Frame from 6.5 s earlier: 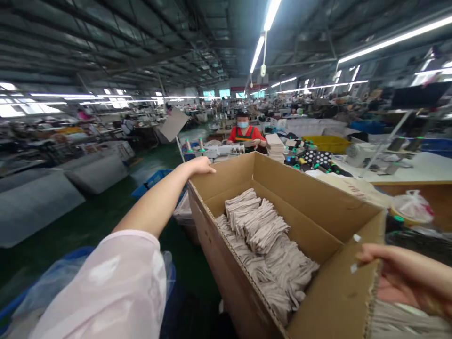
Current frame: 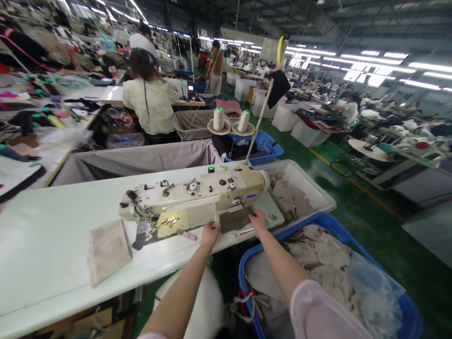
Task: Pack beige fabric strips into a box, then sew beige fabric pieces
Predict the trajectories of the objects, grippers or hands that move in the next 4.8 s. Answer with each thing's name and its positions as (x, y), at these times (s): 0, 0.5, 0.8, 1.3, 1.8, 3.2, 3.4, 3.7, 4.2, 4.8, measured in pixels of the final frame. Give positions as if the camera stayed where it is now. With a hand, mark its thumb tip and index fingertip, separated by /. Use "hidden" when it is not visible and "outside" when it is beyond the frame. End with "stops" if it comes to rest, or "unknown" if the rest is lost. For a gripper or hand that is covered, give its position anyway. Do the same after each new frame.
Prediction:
stack of folded beige fabric pieces: (109, 250) (109, 250) (109, 250) (109, 250) (109, 250) (106, 267) (82, 290) outside outside outside
stack of olive and beige fabric pieces: (235, 220) (229, 225) (230, 225) (225, 224) (221, 226) (230, 234) stops
left hand: (217, 229)/(215, 226) (225, 218)/(229, 222) (223, 221)/(225, 223) (222, 223)/(222, 225) (218, 230)/(219, 226) (89, 275)/(83, 280) (53, 326)/(53, 322) outside outside outside

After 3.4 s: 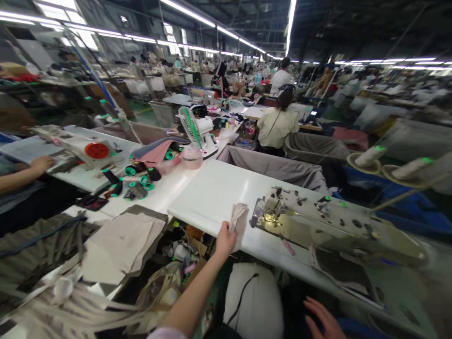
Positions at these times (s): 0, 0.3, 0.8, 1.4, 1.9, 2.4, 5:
stack of folded beige fabric pieces: (239, 221) (253, 254) (272, 281) (277, 290) (266, 294) (229, 237) hidden
left hand: (234, 229)/(234, 227) (247, 263)/(243, 261) (258, 293)/(255, 291) (253, 304)/(258, 299) (247, 306)/(258, 294) (227, 235)/(228, 231) unknown

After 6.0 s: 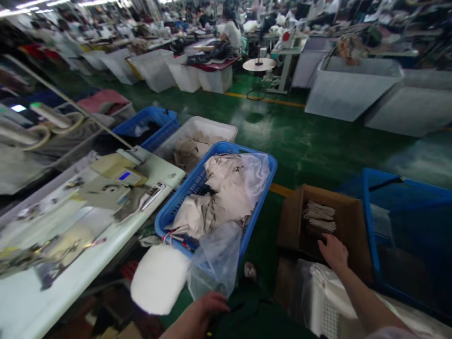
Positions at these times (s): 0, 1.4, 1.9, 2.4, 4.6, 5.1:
stool with white cushion: (160, 279) hidden (169, 287) (188, 293) (180, 298) (180, 298)
left hand: (217, 324)/(227, 314) outside/(29, 331) outside/(26, 337) outside/(27, 338) outside unknown

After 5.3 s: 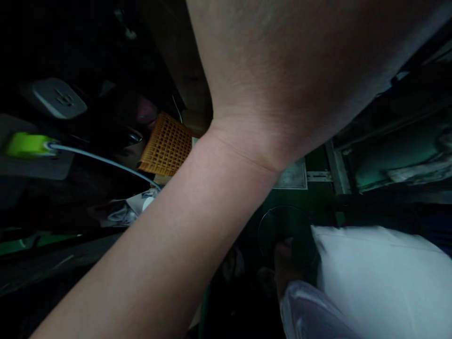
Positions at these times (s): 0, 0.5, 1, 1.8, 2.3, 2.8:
beige fabric piece: (283, 245) (261, 224) hidden hidden hidden hidden
stool with white cushion: (385, 282) (385, 282) (385, 282) (385, 282) (385, 282) (392, 314)

